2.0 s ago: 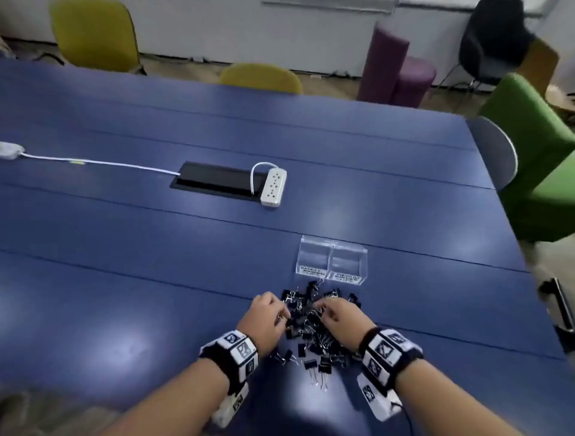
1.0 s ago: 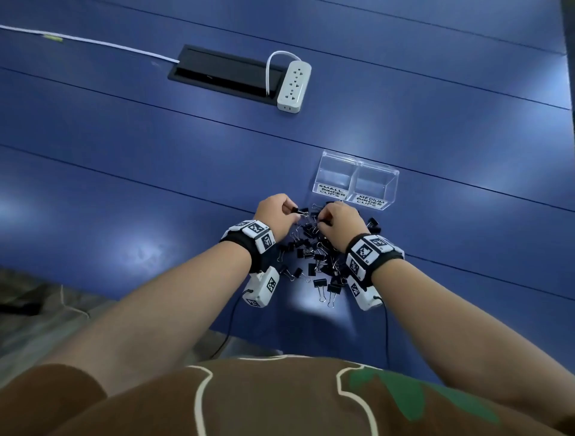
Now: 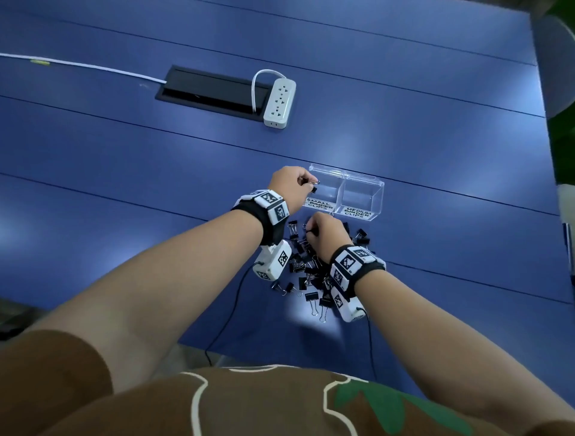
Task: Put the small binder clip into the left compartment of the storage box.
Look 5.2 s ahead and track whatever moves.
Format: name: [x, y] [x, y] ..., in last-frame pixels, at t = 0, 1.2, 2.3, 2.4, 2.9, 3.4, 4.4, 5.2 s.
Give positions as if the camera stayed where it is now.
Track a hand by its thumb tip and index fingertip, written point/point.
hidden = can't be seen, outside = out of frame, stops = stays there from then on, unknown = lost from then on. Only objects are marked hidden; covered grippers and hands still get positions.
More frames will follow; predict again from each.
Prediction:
small black binder clip: hidden [284, 227] [288, 224] [288, 224] [309, 190] [322, 191] hidden hidden
left hand: [310, 181]/[315, 181] [284, 231]/[283, 225] [284, 226]/[281, 219] [284, 226]/[280, 221] [311, 192]/[305, 188] [317, 194]/[320, 189] [298, 237]/[294, 232] [267, 233]/[265, 241]
right hand: [313, 233]/[310, 231] [319, 233]/[309, 224] [301, 244]/[308, 241] [309, 227]/[315, 229] [340, 191]/[336, 188] [336, 229]/[331, 225] [330, 187]/[323, 191] [309, 236]/[303, 232]

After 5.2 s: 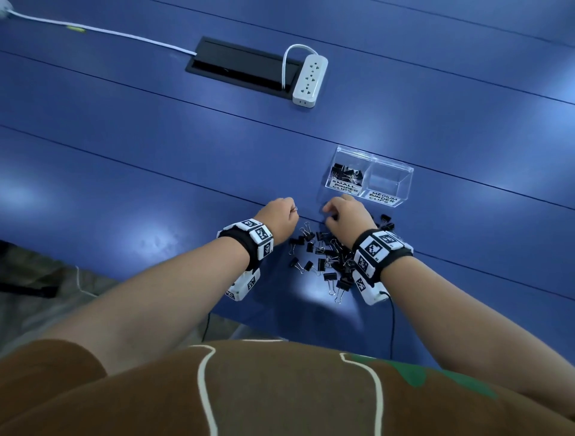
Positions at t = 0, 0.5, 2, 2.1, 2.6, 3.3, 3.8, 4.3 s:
small black binder clip: hidden hidden hidden hidden [302, 233] [309, 211] [315, 195] [343, 171]
left hand: [291, 211]/[289, 218] [310, 237]/[307, 232] [356, 165]/[351, 159] [355, 170]/[353, 160] [309, 238]/[304, 226] [300, 229]/[300, 224] [307, 191]/[314, 192] [333, 169]/[346, 170]
right hand: [332, 217]/[326, 213] [324, 238]/[322, 233] [323, 247]/[321, 247] [327, 245]/[327, 246] [354, 217]/[347, 210] [345, 213]/[345, 211] [354, 186]/[349, 184] [323, 247]/[316, 241]

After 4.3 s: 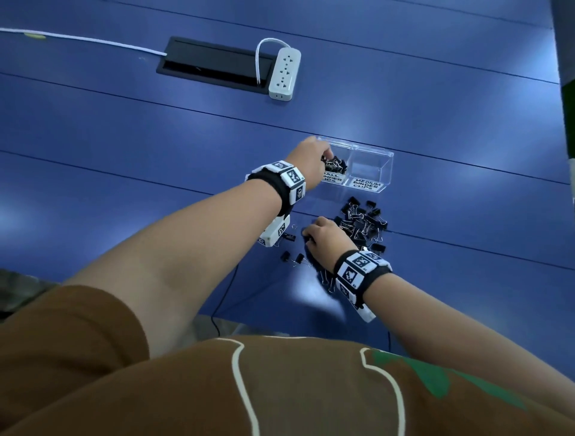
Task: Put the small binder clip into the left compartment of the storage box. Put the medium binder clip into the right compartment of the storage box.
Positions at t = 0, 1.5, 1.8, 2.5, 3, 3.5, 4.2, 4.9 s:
small black binder clip: [286, 256] [286, 256] [284, 252] [313, 170] hidden hidden hidden hidden
left hand: [315, 160]/[327, 160] [282, 259]/[286, 247] [284, 255]/[281, 246] [317, 175]/[317, 169] [326, 176]/[330, 173] [313, 247]/[319, 242] [297, 235]/[302, 237] [309, 242]/[308, 235]
right hand: [312, 238]/[305, 232] [337, 153]/[337, 144] [305, 247]/[300, 243] [335, 218]/[329, 218] [360, 151]/[351, 150] [348, 199]/[336, 199] [342, 205]/[343, 202] [350, 242]/[347, 239]

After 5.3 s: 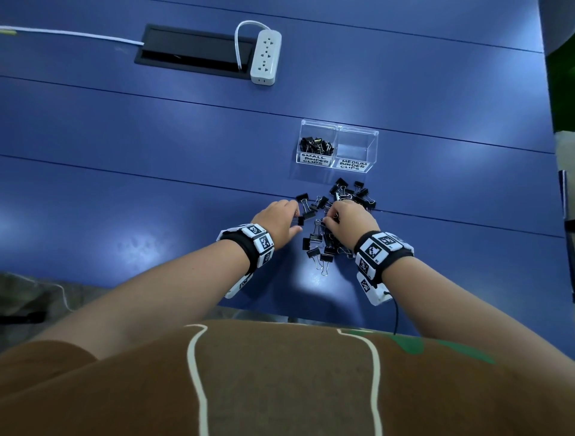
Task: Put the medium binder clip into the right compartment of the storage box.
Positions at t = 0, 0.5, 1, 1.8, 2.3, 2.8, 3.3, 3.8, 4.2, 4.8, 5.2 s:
small black binder clip: [300, 221] [297, 216] [321, 137] hidden hidden hidden hidden hidden hidden hidden hidden
left hand: [302, 225]/[296, 214] [304, 217]/[294, 210] [321, 139]/[315, 132] [304, 251]/[307, 241] [305, 242]/[314, 230] [319, 234]/[323, 224] [332, 235]/[329, 224] [325, 238]/[323, 231] [326, 244]/[325, 236] [323, 217]/[322, 203] [307, 202]/[306, 202]
right hand: [327, 216]/[331, 219] [321, 221]/[326, 223] [322, 209]/[317, 203] [332, 150]/[322, 145] [333, 218]/[323, 213] [333, 214]/[337, 215] [364, 221]/[374, 231] [363, 232]/[362, 230] [346, 241]/[343, 230] [366, 226]/[358, 219] [365, 221]/[359, 217]

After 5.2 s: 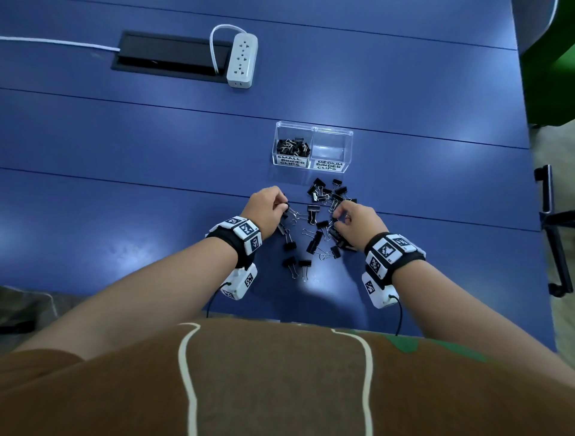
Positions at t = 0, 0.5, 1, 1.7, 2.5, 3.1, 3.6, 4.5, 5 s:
small black binder clip: hidden hidden [371, 185] [308, 136] hidden hidden hidden hidden hidden
left hand: [283, 204]/[283, 204] [299, 211]/[299, 206] [289, 222]/[293, 223] [302, 199]/[303, 201] [290, 205]/[292, 199] [300, 201]/[303, 189] [302, 195]/[297, 193] [276, 219]/[273, 209] [283, 202]/[283, 199]
right hand: [341, 220]/[336, 217] [334, 221]/[338, 219] [358, 190]/[365, 188] [309, 139]/[299, 133] [317, 214]/[317, 210] [344, 187]/[342, 184] [320, 205]/[327, 200] [322, 152]/[319, 150] [344, 237]/[340, 223]

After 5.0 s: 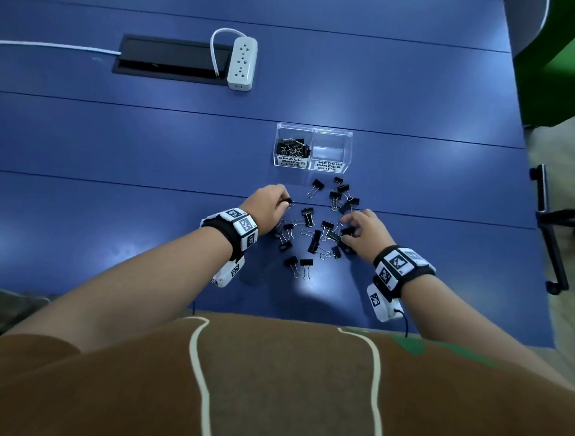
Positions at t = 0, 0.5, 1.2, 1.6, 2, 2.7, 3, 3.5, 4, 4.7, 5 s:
left hand: [285, 202]/[285, 200] [287, 222]/[293, 219] [287, 226]/[293, 223] [287, 225]/[289, 220] [294, 200]/[302, 188] [331, 198]/[328, 192] [306, 194]/[302, 195] [294, 192]/[286, 199] [292, 207]/[294, 195] [288, 202]/[280, 196] [293, 200]/[285, 198]
right hand: [345, 236]/[341, 223] [354, 237]/[349, 227] [352, 247]/[350, 235] [348, 245]/[349, 233] [363, 215]/[358, 203] [361, 214]/[361, 216] [358, 202]/[355, 201] [340, 194]/[338, 185] [328, 202]/[328, 200] [296, 205]/[292, 204] [296, 207]/[300, 205]

